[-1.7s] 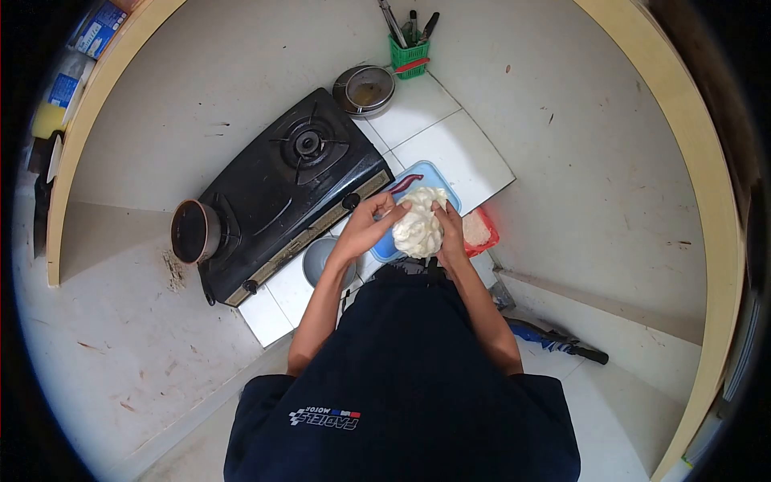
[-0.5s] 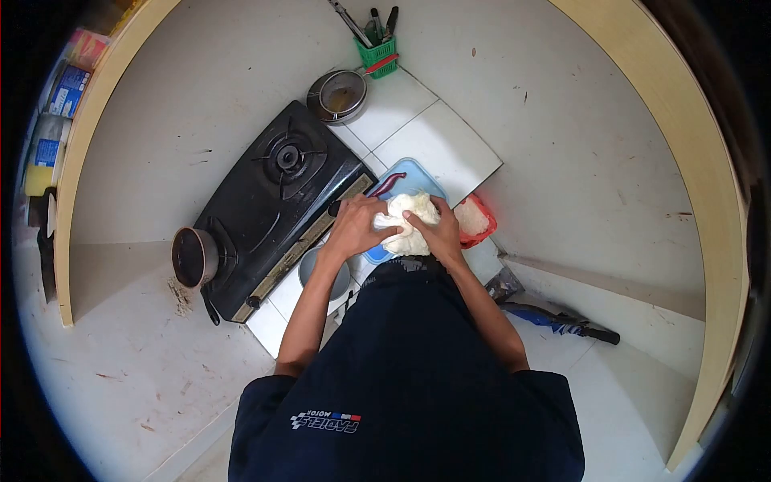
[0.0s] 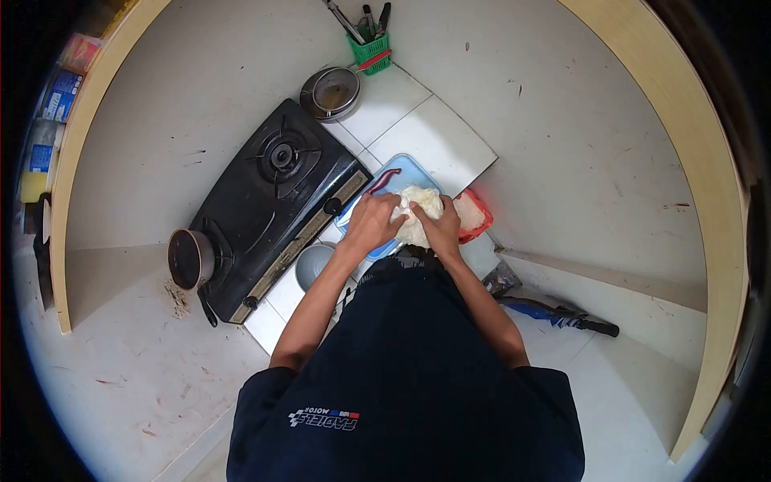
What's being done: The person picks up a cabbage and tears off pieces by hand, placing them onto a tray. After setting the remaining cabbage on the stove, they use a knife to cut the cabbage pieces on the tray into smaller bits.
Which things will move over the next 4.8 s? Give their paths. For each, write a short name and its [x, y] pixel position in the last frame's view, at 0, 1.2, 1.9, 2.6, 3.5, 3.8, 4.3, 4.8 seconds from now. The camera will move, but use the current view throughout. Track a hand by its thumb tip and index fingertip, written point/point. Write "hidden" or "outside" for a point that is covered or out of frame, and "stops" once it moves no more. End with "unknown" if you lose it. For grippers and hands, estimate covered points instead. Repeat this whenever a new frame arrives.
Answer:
white cabbage head: [416, 214] [452, 209] [404, 218] [392, 248] [382, 241] [383, 238] [385, 236] [383, 230]
small cabbage leaf piece: hidden [408, 181] [414, 167] stops
left hand: [405, 220]/[397, 210] [414, 189]/[404, 175] [389, 190]/[411, 192] [383, 213]/[405, 217] [372, 210]/[379, 212] [375, 207]/[381, 211] [379, 204]/[384, 209] [376, 200]/[380, 203]
right hand: [411, 205]/[429, 196] [465, 202]/[471, 200] [426, 214]/[431, 188] [430, 254]/[420, 241] [408, 240]/[403, 228] [406, 238]/[407, 224] [410, 232]/[410, 218] [403, 231]/[405, 218]

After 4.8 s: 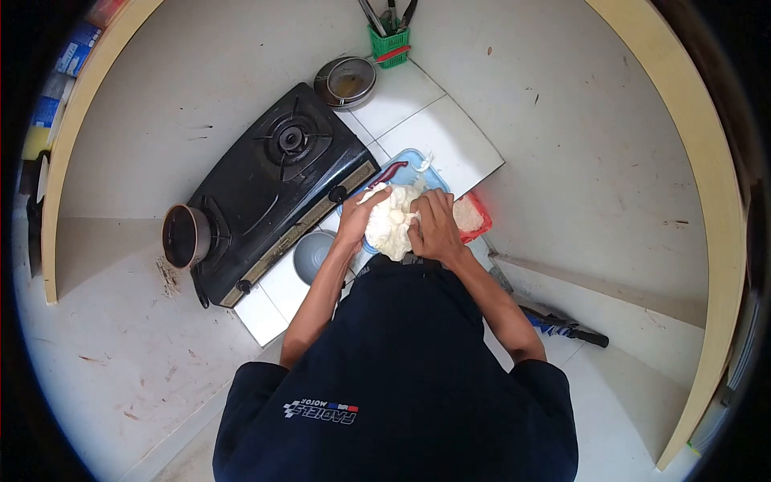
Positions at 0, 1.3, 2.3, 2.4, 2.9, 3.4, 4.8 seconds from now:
white cabbage head: [393, 221] [389, 221] [389, 219] [389, 218] [385, 213] [380, 213] [359, 215]
left hand: [388, 190]/[391, 194] [388, 191]/[390, 196] [384, 185]/[396, 191] [381, 184]/[397, 188] [373, 182]/[393, 186] [367, 182]/[391, 182] [327, 199]/[352, 188]
right hand: [413, 223]/[416, 210] [407, 229]/[411, 214] [405, 211]/[412, 210] [405, 206]/[409, 204] [403, 187]/[406, 193] [403, 179]/[407, 193] [463, 157]/[454, 177]

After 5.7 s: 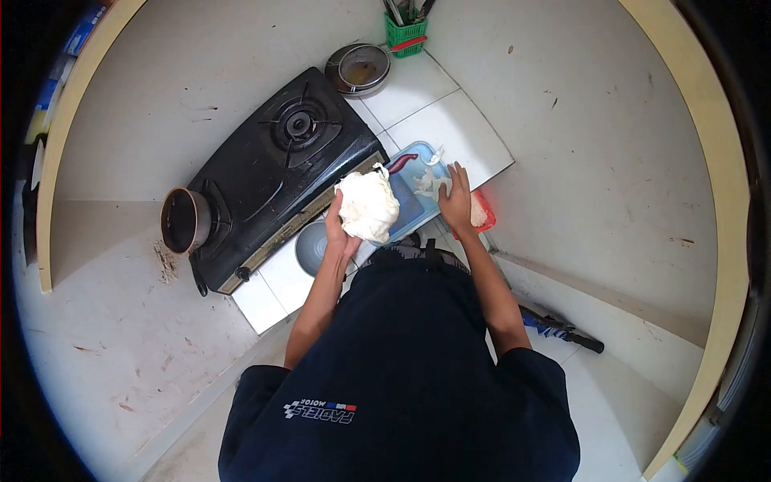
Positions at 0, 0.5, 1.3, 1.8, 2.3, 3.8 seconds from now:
white cabbage head: [369, 206] [380, 199] [377, 204] [347, 205] [356, 201] [393, 211]
torn cabbage leaf: hidden hidden [407, 191] [445, 179] hidden hidden
left hand: [337, 190]/[360, 180] [350, 179]/[373, 175] [342, 176]/[372, 176] [346, 183]/[358, 180] [347, 176]/[368, 174] [378, 173]/[383, 180]
right hand: [443, 183]/[451, 166] [398, 189]/[400, 184] [411, 181]/[410, 183] [443, 174]/[443, 169] [407, 188]/[404, 166] [426, 197]/[418, 183]

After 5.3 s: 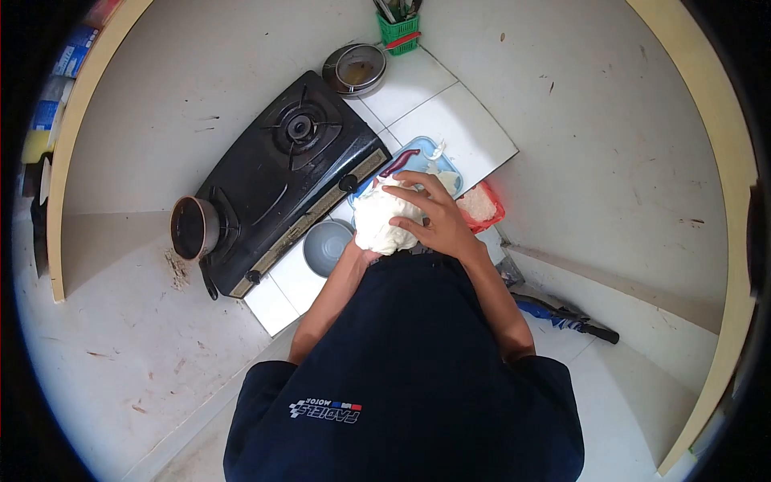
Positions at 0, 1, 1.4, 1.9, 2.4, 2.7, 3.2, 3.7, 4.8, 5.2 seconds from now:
white cabbage head: [385, 217] [383, 198] [393, 188] [394, 190] [399, 191] [395, 190] [398, 196] [399, 194] [403, 198] [400, 202]
left hand: [372, 187]/[409, 186] [370, 184]/[390, 179] [358, 179]/[382, 170] [370, 179]/[383, 174] [381, 179]/[378, 182] [387, 177]/[378, 180] [391, 182]/[380, 185] [394, 176]/[380, 182] [392, 173]/[395, 175] [392, 175]/[401, 182]
right hand: [394, 222]/[390, 191] [403, 230]/[401, 191] [415, 208]/[420, 174] [416, 200]/[417, 179] [428, 195]/[429, 179] [421, 201]/[417, 182] [419, 202]/[418, 189] [424, 204]/[423, 190] [428, 201]/[422, 187] [424, 227]/[415, 213]

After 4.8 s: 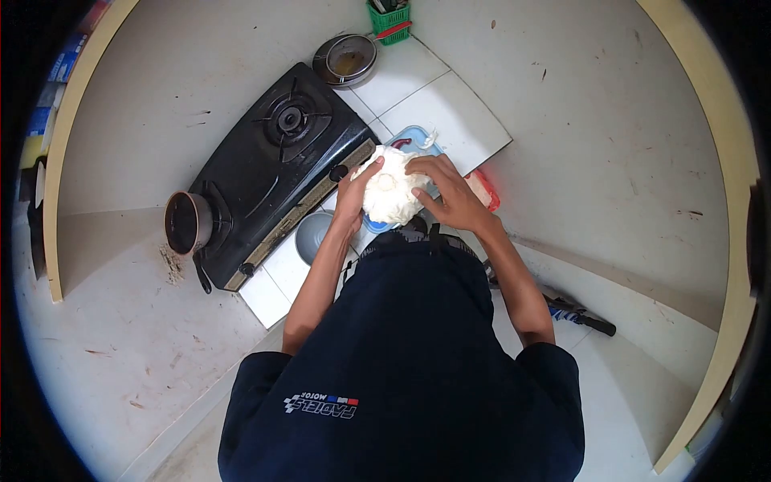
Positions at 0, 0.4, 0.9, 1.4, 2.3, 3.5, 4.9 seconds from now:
thin cabbage leaf strip: hidden hidden hidden hidden [415, 167] [423, 173] [424, 150]
left hand: [380, 162]/[384, 164] [380, 164]/[391, 171] [380, 161]/[391, 166] [381, 163]/[375, 169] [372, 163]/[365, 170] [370, 169]/[363, 173] [371, 157]/[371, 162]
right hand: [416, 190]/[409, 175] [412, 216]/[403, 202] [416, 195]/[414, 184] [409, 194]/[411, 184] [404, 173]/[415, 159] [413, 169]/[420, 162] [404, 142]/[404, 150]

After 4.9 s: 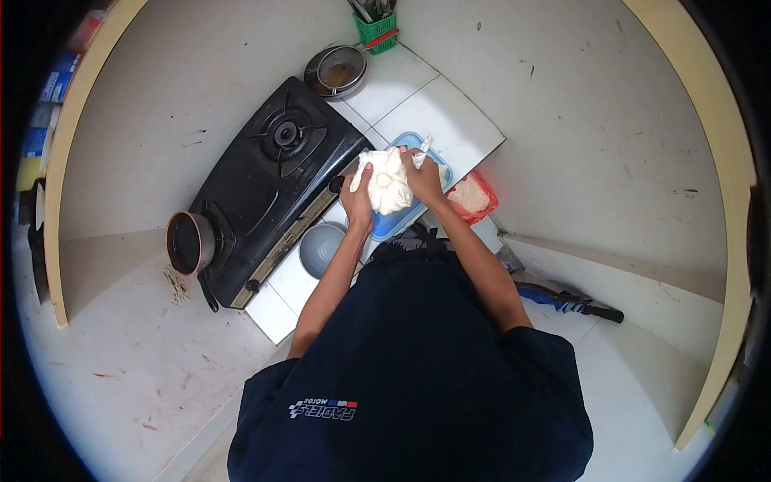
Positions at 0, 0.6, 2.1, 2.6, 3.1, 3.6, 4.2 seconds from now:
white cabbage head: [385, 181] [385, 180] [375, 170] [378, 172] [377, 174] [373, 179] [373, 180]
left hand: [369, 166]/[369, 171] [364, 168]/[379, 162] [349, 159]/[355, 159] [355, 155]/[358, 162] [357, 157]/[362, 159] [351, 162]/[358, 163] [350, 165]/[358, 163]
right hand: [401, 149]/[401, 157] [428, 148]/[416, 159] [400, 168]/[403, 148] [401, 164]/[402, 143] [400, 168]/[400, 143] [401, 167]/[395, 151] [389, 172]/[394, 152]

